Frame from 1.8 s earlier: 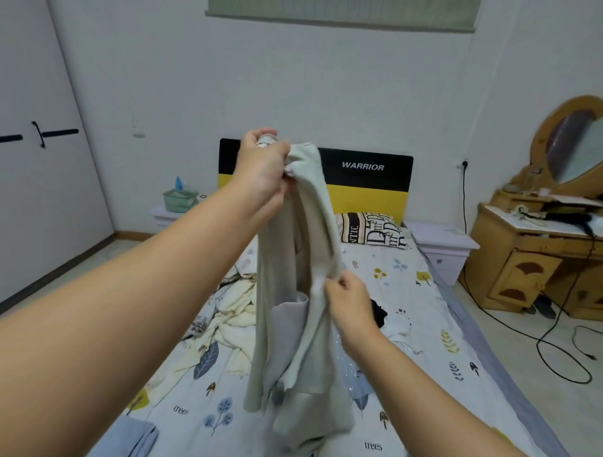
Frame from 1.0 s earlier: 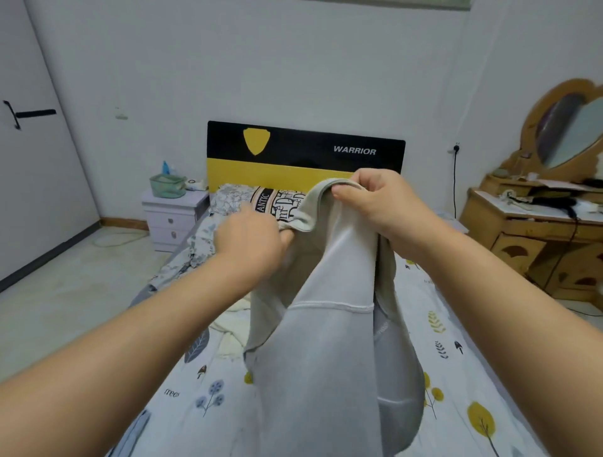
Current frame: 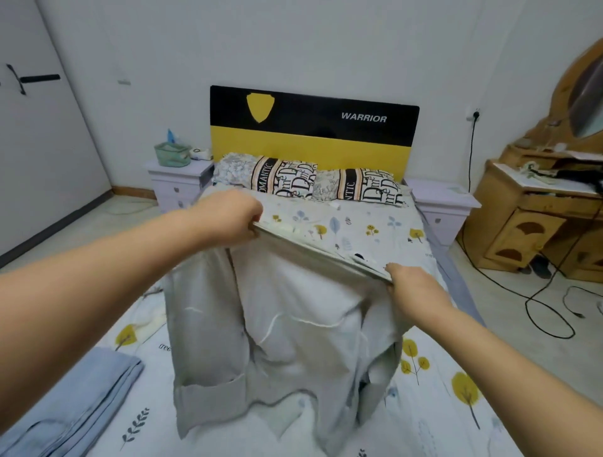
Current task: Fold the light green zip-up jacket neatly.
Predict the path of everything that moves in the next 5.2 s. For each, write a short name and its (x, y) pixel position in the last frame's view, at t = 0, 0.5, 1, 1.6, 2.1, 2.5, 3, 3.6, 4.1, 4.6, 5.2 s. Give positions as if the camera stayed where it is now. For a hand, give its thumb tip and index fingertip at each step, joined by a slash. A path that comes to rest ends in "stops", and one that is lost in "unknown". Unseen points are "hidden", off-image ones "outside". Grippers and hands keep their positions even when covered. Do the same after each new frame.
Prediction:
light green zip-up jacket: (287, 325) (285, 307) (175, 430) (228, 456) (274, 393) (282, 414) (271, 417) (288, 434) (282, 445) (272, 456) (260, 455)
left hand: (256, 230)/(252, 222) (222, 221)/(224, 214) (47, 229)/(41, 235) (233, 332)/(202, 343) (259, 320)/(252, 326) (270, 363)/(264, 349) (293, 400)/(288, 400) (293, 386)/(285, 390) (285, 403)/(278, 410) outside outside
right hand: (396, 281)/(387, 276) (389, 260)/(372, 259) (353, 310)/(350, 333) (313, 368)/(318, 377) (311, 332)/(318, 336) (302, 354)/(318, 338) (307, 431)/(309, 418) (353, 415)/(370, 414) (371, 452)/(366, 447) outside outside

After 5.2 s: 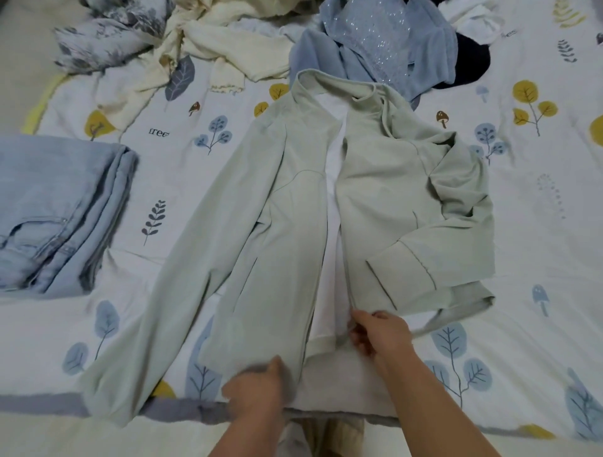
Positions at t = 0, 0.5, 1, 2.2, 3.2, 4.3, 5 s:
light green zip-up jacket: (325, 231) (327, 218) (330, 192) (331, 172) (339, 175) (334, 191) (330, 196)
left hand: (256, 347)/(247, 374) (320, 293)/(327, 287) (340, 231)/(342, 226) (345, 202)/(343, 194) (352, 203)/(359, 198) (355, 236)/(360, 229) (339, 255)/(341, 254)
right hand: (349, 314)/(357, 325) (351, 300)/(360, 307) (351, 261)/(344, 255) (349, 229)/(342, 213) (365, 226)/(353, 207) (347, 246)/(347, 251) (339, 287)/(347, 248)

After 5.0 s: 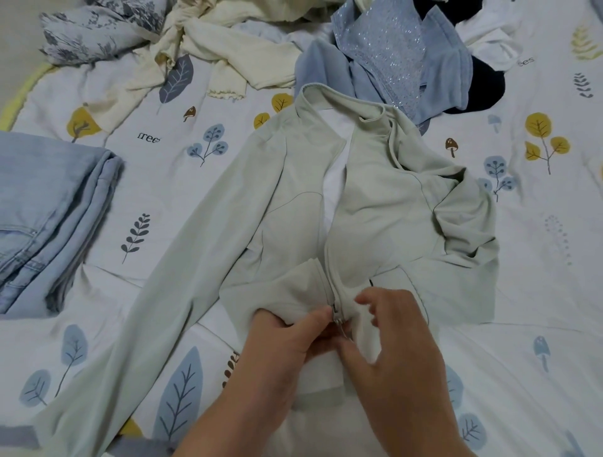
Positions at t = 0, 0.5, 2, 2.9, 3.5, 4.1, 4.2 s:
light green zip-up jacket: (330, 240) (325, 243) (328, 248) (338, 223) (350, 228) (336, 227) (336, 230)
left hand: (336, 310)/(338, 308) (325, 324)/(331, 335) (337, 299)/(331, 309) (350, 250)/(336, 255) (359, 179)/(342, 183) (296, 155)/(292, 158) (281, 151)/(271, 140)
right hand: (333, 344)/(346, 305) (336, 337)/(328, 331) (337, 271)/(331, 277) (381, 168)/(369, 168) (378, 127)/(369, 127) (387, 138)/(404, 129) (381, 160)/(409, 141)

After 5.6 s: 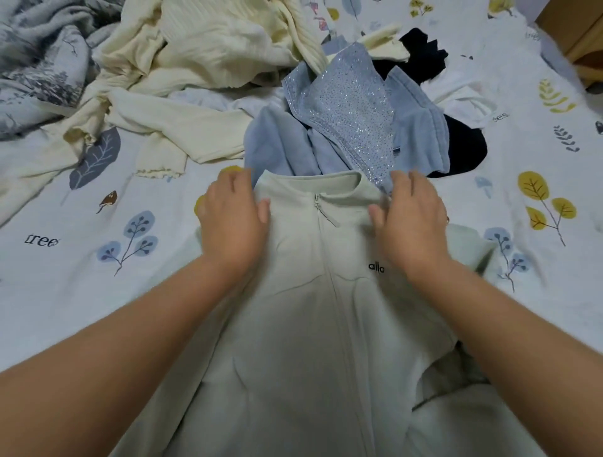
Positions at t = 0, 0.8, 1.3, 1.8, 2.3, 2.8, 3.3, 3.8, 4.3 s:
light green zip-up jacket: (325, 344) (343, 387) (336, 387) (346, 408) (329, 422) (327, 433) outside outside outside
left hand: (259, 200)/(245, 175) (341, 427)/(330, 388) outside/(385, 389) outside outside outside outside outside outside
right hand: (373, 206)/(393, 174) (449, 401)/(526, 362) outside outside outside outside outside outside outside

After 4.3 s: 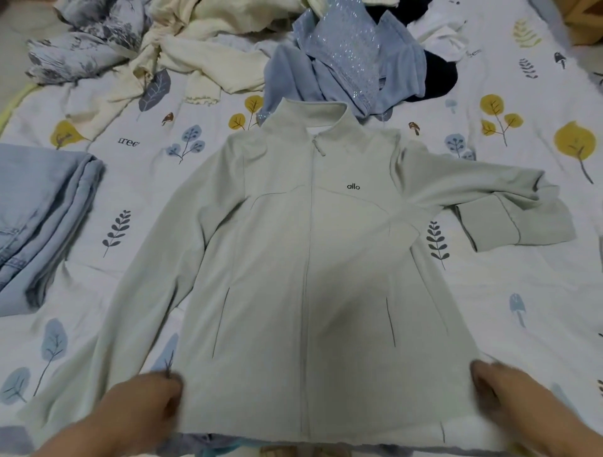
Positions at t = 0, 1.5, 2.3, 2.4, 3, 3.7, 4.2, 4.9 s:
light green zip-up jacket: (309, 264) (305, 227) (305, 227) (305, 229) (297, 228) (274, 210) (300, 213) (302, 224)
left hand: (179, 413)/(166, 407) (190, 153)/(179, 144) (281, 280)/(274, 255) (281, 277)/(273, 261) (127, 239)/(139, 230) (191, 182)/(184, 180) (235, 139)/(242, 143) (253, 135)/(246, 129)
right hand: (480, 402)/(484, 397) (399, 132)/(411, 118) (336, 253)/(351, 253) (336, 254)/(351, 255) (227, 302)/(227, 279) (174, 230)/(172, 237) (324, 240)/(333, 243) (351, 265)/(358, 277)

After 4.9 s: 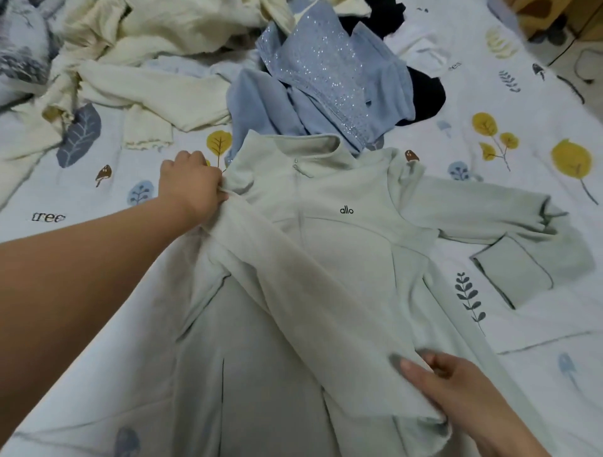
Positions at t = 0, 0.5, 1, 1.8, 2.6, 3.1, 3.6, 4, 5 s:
light green zip-up jacket: (311, 306) (311, 306) (308, 304) (309, 286) (299, 276) (299, 275) (300, 278) (304, 276) (304, 296)
left hand: (226, 187)/(214, 179) (180, 181)/(182, 177) (200, 183)/(182, 181) (203, 277)/(174, 266) (177, 269)/(161, 262) (160, 255)/(161, 261) (174, 241)/(168, 256) (152, 248)/(151, 265) (168, 294)/(158, 307)
right hand: (389, 366)/(402, 382) (471, 431)/(459, 428) (467, 395)/(506, 395) (240, 177)/(225, 148) (208, 156)/(224, 157) (201, 209)/(223, 221) (219, 184)/(240, 193) (245, 164)/(252, 172) (325, 267)/(333, 245)

